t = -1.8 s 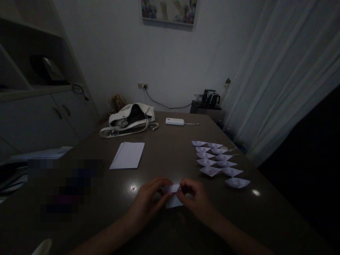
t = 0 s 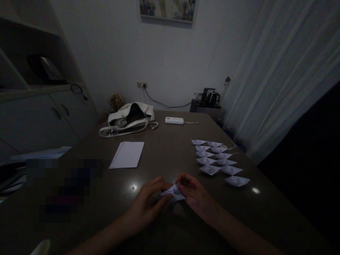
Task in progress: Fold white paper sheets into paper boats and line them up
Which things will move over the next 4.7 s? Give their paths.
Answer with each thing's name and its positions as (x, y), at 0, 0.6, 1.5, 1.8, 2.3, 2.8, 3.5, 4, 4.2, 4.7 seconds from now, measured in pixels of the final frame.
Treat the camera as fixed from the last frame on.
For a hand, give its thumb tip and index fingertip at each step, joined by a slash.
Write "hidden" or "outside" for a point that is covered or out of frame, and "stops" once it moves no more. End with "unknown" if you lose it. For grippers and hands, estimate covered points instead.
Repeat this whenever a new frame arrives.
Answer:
white folded paper boat: (173, 193) (172, 201) (169, 198) (168, 200) (170, 198) (171, 187) (173, 187) (172, 196) stops
left hand: (170, 194)/(174, 193) (173, 193)/(173, 194) (171, 189)/(171, 183) (170, 186)/(167, 189) (169, 183)/(164, 188) (169, 183)/(166, 197) (171, 186)/(168, 202) (167, 196)/(165, 195) (165, 196)/(165, 192) (163, 195)/(163, 195)
right hand: (179, 188)/(179, 183) (176, 190)/(176, 183) (172, 192)/(169, 192) (170, 193)/(171, 199) (174, 184)/(180, 199) (172, 189)/(174, 199) (171, 192)/(173, 204) (175, 191)/(174, 187) (177, 198)/(177, 193) (176, 202)/(177, 199)

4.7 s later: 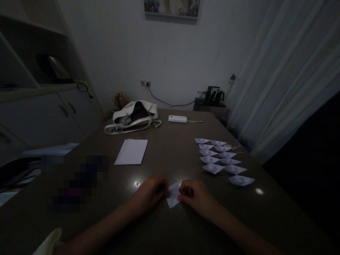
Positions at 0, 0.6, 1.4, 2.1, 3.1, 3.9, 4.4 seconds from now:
left hand: (166, 192)/(166, 192) (166, 192)/(169, 192) (164, 195)/(169, 202) (159, 202)/(169, 205) (170, 202)/(164, 191) (167, 211)/(169, 207) (167, 198)/(167, 198)
right hand: (179, 199)/(180, 196) (180, 195)/(179, 195) (180, 197)/(180, 204) (180, 202)/(178, 206) (177, 199)/(178, 191) (179, 215)/(179, 212) (178, 199)/(177, 199)

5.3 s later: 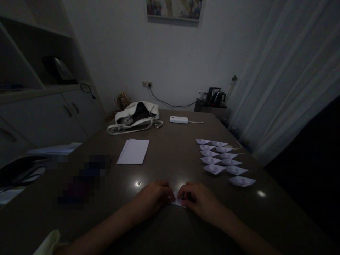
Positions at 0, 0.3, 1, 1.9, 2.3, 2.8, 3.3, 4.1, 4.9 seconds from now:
left hand: (168, 199)/(174, 203) (169, 200)/(172, 200) (164, 200)/(173, 201) (175, 204)/(176, 198) (177, 201)/(178, 191) (177, 199)/(176, 193) (175, 198)/(177, 194) (173, 198)/(178, 193) (177, 186)/(177, 189)
right hand: (184, 202)/(179, 200) (184, 204)/(177, 209) (198, 208)/(192, 212) (175, 201)/(178, 198) (175, 197)/(176, 194) (175, 196)/(176, 195) (175, 198)/(178, 194) (176, 199)/(177, 191) (184, 194)/(181, 201)

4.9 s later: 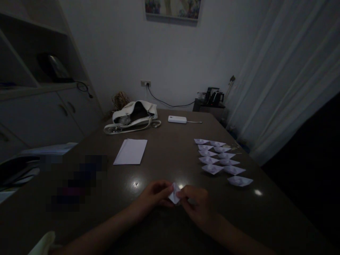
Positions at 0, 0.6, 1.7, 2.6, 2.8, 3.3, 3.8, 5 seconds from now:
white folded paper boat: (175, 194) (174, 196) (173, 200) (172, 186) (171, 182) (172, 184) (173, 191) (174, 192)
left hand: (175, 187)/(175, 190) (176, 192)/(176, 192) (174, 192)/(173, 198) (163, 173)/(161, 179) (161, 173)/(158, 178) (171, 188)/(170, 178) (173, 195)/(173, 186) (177, 197)/(171, 204)
right hand: (182, 195)/(179, 202) (173, 197)/(176, 191) (174, 194)/(175, 197) (181, 187)/(185, 189) (183, 186)/(185, 189) (185, 189)/(187, 192) (175, 197)/(173, 194) (174, 193)/(179, 203)

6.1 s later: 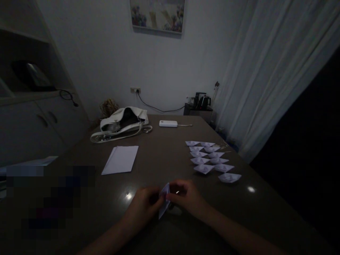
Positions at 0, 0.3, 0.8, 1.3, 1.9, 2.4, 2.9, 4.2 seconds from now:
white folded paper boat: (165, 199) (166, 193) (163, 196) (165, 191) (163, 183) (162, 188) (161, 186) (200, 176)
left hand: (166, 196)/(165, 203) (170, 193)/(167, 197) (172, 199)/(170, 194) (169, 188)/(164, 190) (159, 187)/(163, 180) (157, 188)/(160, 189) (156, 185)/(158, 186) (161, 192)/(168, 190)
right hand: (165, 199)/(164, 191) (165, 193)/(166, 186) (165, 196)/(169, 186) (167, 189)/(167, 185) (176, 176)/(169, 176) (177, 177)/(165, 174) (175, 180)/(164, 176) (207, 172)/(205, 173)

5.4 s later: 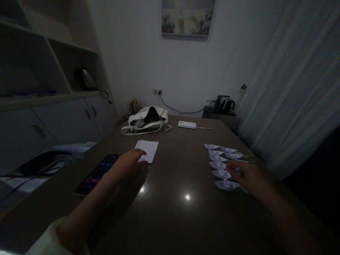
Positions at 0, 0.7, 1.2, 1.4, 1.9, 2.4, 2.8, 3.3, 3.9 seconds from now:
white paper sheet: (147, 151) (144, 151) (146, 150) (146, 150) (146, 150) (168, 169) (177, 180) (174, 180) (170, 187)
left hand: (146, 161)/(147, 156) (146, 152)/(144, 156) (151, 163)/(149, 158) (150, 162)/(151, 158) (147, 160)/(149, 157) (174, 180)/(172, 180) (170, 177)/(167, 155) (169, 176)/(170, 169) (158, 176)/(166, 181)
right hand: (227, 169)/(225, 170) (167, 175)/(163, 177) (175, 182)/(171, 182) (178, 183)/(172, 183) (178, 182)/(172, 183) (180, 180)/(174, 171) (183, 171)/(185, 166) (181, 172)/(183, 163) (190, 185)/(182, 186)

